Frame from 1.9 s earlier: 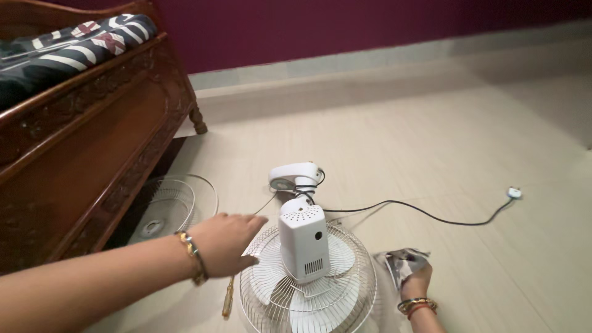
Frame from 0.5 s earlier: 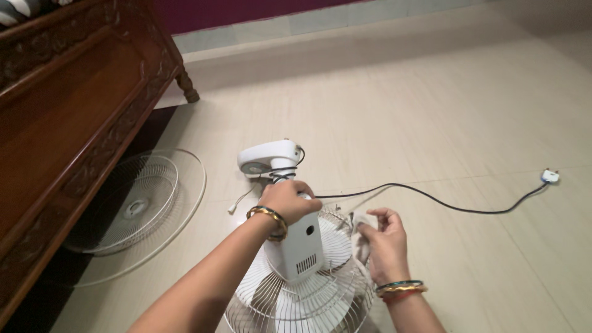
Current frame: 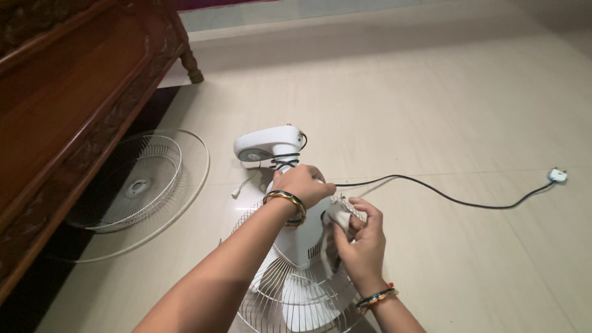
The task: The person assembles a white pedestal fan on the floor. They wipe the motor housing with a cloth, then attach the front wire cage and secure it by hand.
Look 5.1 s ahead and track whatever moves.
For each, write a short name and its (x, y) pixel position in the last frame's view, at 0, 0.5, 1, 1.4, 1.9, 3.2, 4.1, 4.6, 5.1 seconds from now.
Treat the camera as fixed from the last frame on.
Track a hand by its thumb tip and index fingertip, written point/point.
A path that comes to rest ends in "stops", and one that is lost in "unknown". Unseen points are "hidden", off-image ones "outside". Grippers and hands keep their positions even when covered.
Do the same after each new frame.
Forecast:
grey patterned cloth: (336, 231) (346, 245) (352, 241) (365, 239) (345, 239) (321, 243) (349, 222) (337, 223) (324, 245)
right hand: (337, 225)/(354, 205) (358, 217)/(352, 219) (359, 215)/(351, 217) (371, 216)/(380, 228) (340, 228)/(336, 218) (326, 239)/(326, 228) (342, 236)/(329, 217) (334, 244)/(323, 212) (336, 236)/(324, 220)

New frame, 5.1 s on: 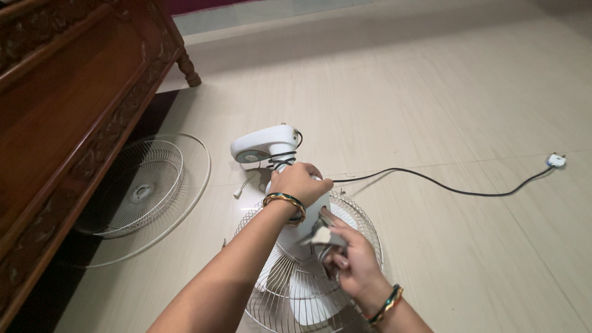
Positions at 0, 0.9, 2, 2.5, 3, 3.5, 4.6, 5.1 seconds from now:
grey patterned cloth: (326, 240) (349, 204) (344, 221) (335, 238) (332, 222) (335, 243) (329, 240) (334, 223)
left hand: (327, 185)/(317, 183) (324, 177)/(318, 180) (321, 176)/(318, 176) stops
right hand: (336, 231)/(325, 215) (346, 215)/(341, 203) (347, 219)/(352, 203) (331, 247)/(326, 244) (325, 230)/(321, 211) (335, 233)/(320, 214) (334, 245)/(331, 241) (328, 233)/(329, 226)

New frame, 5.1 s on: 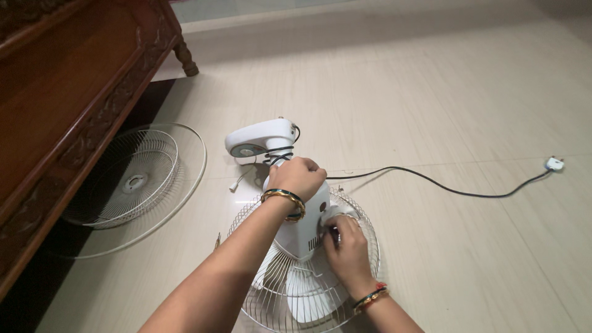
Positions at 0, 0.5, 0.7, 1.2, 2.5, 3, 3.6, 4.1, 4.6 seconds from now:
grey patterned cloth: (334, 222) (347, 219) (330, 235) (320, 229) (323, 217) (323, 196) (336, 228) (336, 235) (349, 219)
left hand: (321, 173)/(317, 175) (321, 175)/(318, 176) (324, 175)/(319, 175) (325, 176)/(320, 176) (320, 174)/(317, 176) (308, 147)/(319, 177) (309, 144)/(319, 175) (314, 149)/(317, 175) (317, 151)/(317, 176)
right hand: (327, 232)/(329, 225) (349, 220)/(349, 211) (331, 232)/(333, 228) (324, 228)/(323, 220) (324, 224)/(321, 215) (324, 237)/(312, 214) (336, 235)/(331, 221) (332, 249)/(333, 252) (353, 234)/(347, 229)

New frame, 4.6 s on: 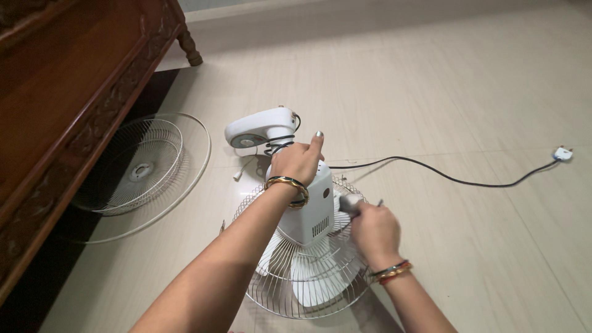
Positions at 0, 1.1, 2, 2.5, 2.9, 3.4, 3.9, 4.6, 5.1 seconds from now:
white electric fan: (304, 217) (306, 214) (313, 212) (310, 213) (307, 211) (307, 212) (309, 212) (316, 204) (318, 198)
grey patterned cloth: (352, 204) (343, 222) (344, 235) (343, 230) (340, 218) (352, 213) (362, 209) (347, 230) (359, 191)
left hand: (320, 136)/(320, 162) (333, 171)/(327, 171) (341, 172)/(324, 173) (343, 178)/(326, 177) (339, 176)/(322, 175) (338, 177)/(322, 174) (336, 179)/(324, 174) (324, 184)/(309, 165) (327, 181)/(303, 150)
right hand: (356, 219)/(350, 214) (342, 237)/(337, 226) (360, 232)/(347, 229) (347, 233)/(341, 231) (349, 223)/(336, 216) (358, 222)/(350, 214) (366, 215)/(359, 212) (352, 239)/(344, 234) (367, 201)/(361, 188)

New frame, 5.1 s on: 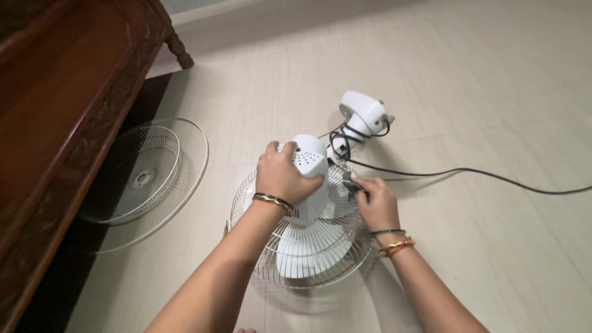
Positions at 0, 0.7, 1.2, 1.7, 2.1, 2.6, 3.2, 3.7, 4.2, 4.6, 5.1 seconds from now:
white electric fan: (309, 194) (311, 199) (312, 197) (313, 196) (312, 196) (311, 200) (317, 201) (317, 196) (306, 198) (310, 198) (328, 185)
grey patterned cloth: (352, 184) (361, 199) (346, 207) (314, 240) (309, 242) (344, 169) (371, 202) (378, 205) (374, 202) (328, 237) (372, 225)
left hand: (317, 177)/(292, 147) (319, 176)/(295, 148) (315, 174)/(293, 147) (314, 174)/(294, 147) (313, 173)/(292, 145) (319, 188)/(296, 155) (319, 192)/(298, 159) (308, 177)/(289, 146) (244, 230)/(225, 246) (246, 228)/(256, 229) (256, 208)/(269, 208)
right hand: (361, 193)/(354, 181) (368, 204)/(360, 193) (356, 210)/(350, 205) (331, 242)/(318, 239) (317, 251)/(308, 245) (354, 180)/(346, 159) (379, 200)/(373, 195) (383, 209)/(383, 203) (385, 202)/(379, 193) (318, 263)/(324, 227) (330, 265)/(342, 226)

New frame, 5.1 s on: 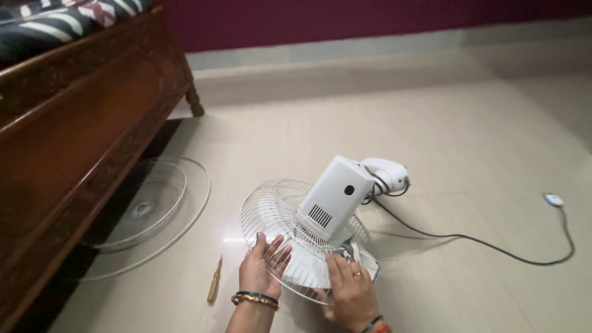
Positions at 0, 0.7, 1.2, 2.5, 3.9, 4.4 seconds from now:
white electric fan: (322, 220) (360, 197) (392, 195) (360, 209) (313, 226) (308, 213)
grey patterned cloth: (356, 256) (421, 241) (470, 234) (464, 245) (395, 264) (441, 311)
left hand: (259, 235)/(269, 238) (360, 176)/(368, 176) (392, 128)/(383, 140) (301, 157)/(295, 164) (301, 157)/(300, 160) (307, 156)/(307, 157)
right hand: (319, 291)/(331, 255) (430, 256)/(434, 224) (480, 233)/(488, 220) (468, 227)/(462, 220) (398, 248)/(401, 260) (464, 300)/(452, 305)

